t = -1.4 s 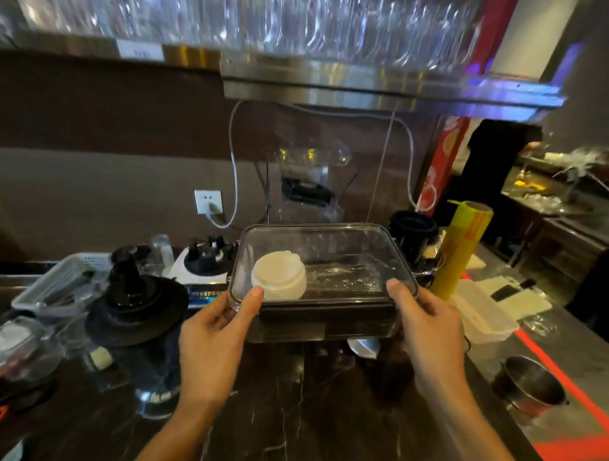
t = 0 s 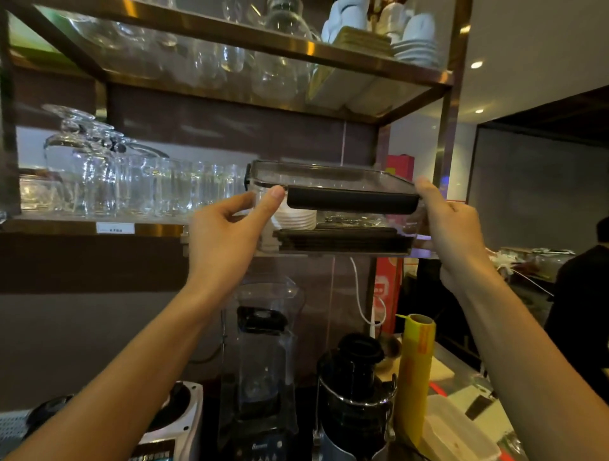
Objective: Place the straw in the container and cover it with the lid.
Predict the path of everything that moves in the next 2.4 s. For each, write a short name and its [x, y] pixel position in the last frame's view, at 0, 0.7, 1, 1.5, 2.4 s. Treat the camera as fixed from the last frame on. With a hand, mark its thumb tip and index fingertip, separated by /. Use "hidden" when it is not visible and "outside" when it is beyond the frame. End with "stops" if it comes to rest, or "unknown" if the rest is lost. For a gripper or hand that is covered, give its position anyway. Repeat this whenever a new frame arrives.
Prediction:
clear plastic container with black-clip lid: [335, 209] [362, 202] [367, 209] [362, 207] [357, 208]
left hand: [279, 187]/[270, 191] [330, 187]/[313, 197] [339, 194]/[317, 199] [332, 223]/[310, 195] [319, 225]/[308, 207]
right hand: [420, 178]/[401, 207] [420, 171]/[408, 196] [418, 184]/[408, 202] [406, 211]/[403, 214] [394, 224]/[397, 219]

